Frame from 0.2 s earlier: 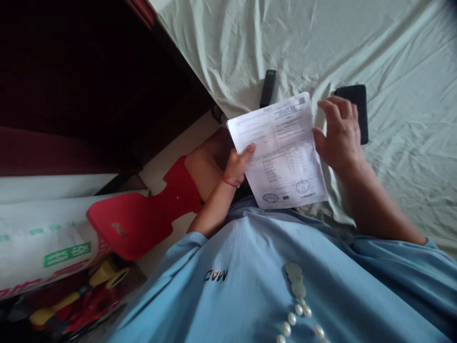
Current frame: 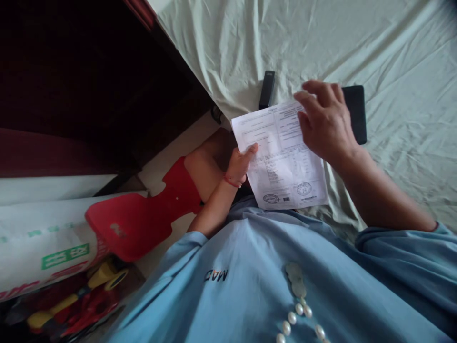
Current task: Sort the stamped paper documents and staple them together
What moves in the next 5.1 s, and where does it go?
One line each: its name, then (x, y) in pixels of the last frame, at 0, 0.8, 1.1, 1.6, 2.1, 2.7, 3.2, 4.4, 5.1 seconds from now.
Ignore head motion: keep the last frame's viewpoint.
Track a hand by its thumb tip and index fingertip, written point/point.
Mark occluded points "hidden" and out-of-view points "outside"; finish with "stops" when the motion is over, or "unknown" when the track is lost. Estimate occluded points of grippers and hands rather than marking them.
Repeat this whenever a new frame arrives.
stack of stamped paper documents: (282, 157) (290, 159) (289, 159) (285, 161) (287, 160) (285, 162) (285, 161) (279, 156) (274, 163)
left hand: (259, 142)/(258, 141) (265, 143)/(265, 144) (265, 143)/(266, 145) (261, 132)/(260, 134) (257, 129)/(257, 147) (249, 122)/(255, 140) (249, 120)/(255, 133) (268, 176)/(270, 173) (262, 181)/(265, 177)
right hand: (295, 114)/(286, 103) (251, 119)/(251, 127) (246, 117)/(253, 127) (244, 120)/(247, 127) (249, 122)/(238, 118) (249, 126)/(236, 127) (253, 121)/(238, 123) (265, 108)/(258, 102) (295, 170)/(281, 161)

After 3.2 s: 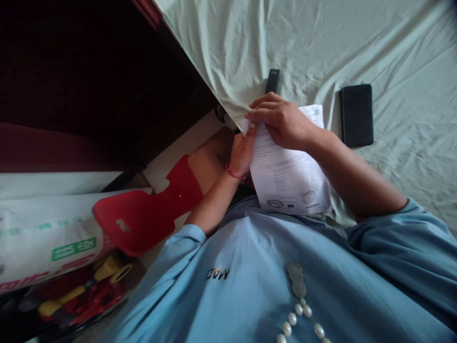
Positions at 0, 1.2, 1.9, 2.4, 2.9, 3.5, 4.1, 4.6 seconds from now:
stack of stamped paper documents: (288, 161) (283, 156) (277, 162) (277, 162) (280, 165) (288, 167) (291, 169) (294, 169)
left hand: (253, 119)/(258, 132) (270, 176)/(272, 172) (265, 181)/(267, 176) (256, 164)/(255, 177) (257, 162)/(263, 169) (267, 158)/(269, 167) (269, 159)/(273, 166) (270, 159)/(274, 166)
right hand: (256, 120)/(242, 122) (269, 107)/(262, 101) (298, 170)/(285, 161) (299, 169)/(286, 161) (296, 133)/(283, 132) (257, 72)/(257, 69) (255, 85)/(250, 79) (254, 87)/(249, 79)

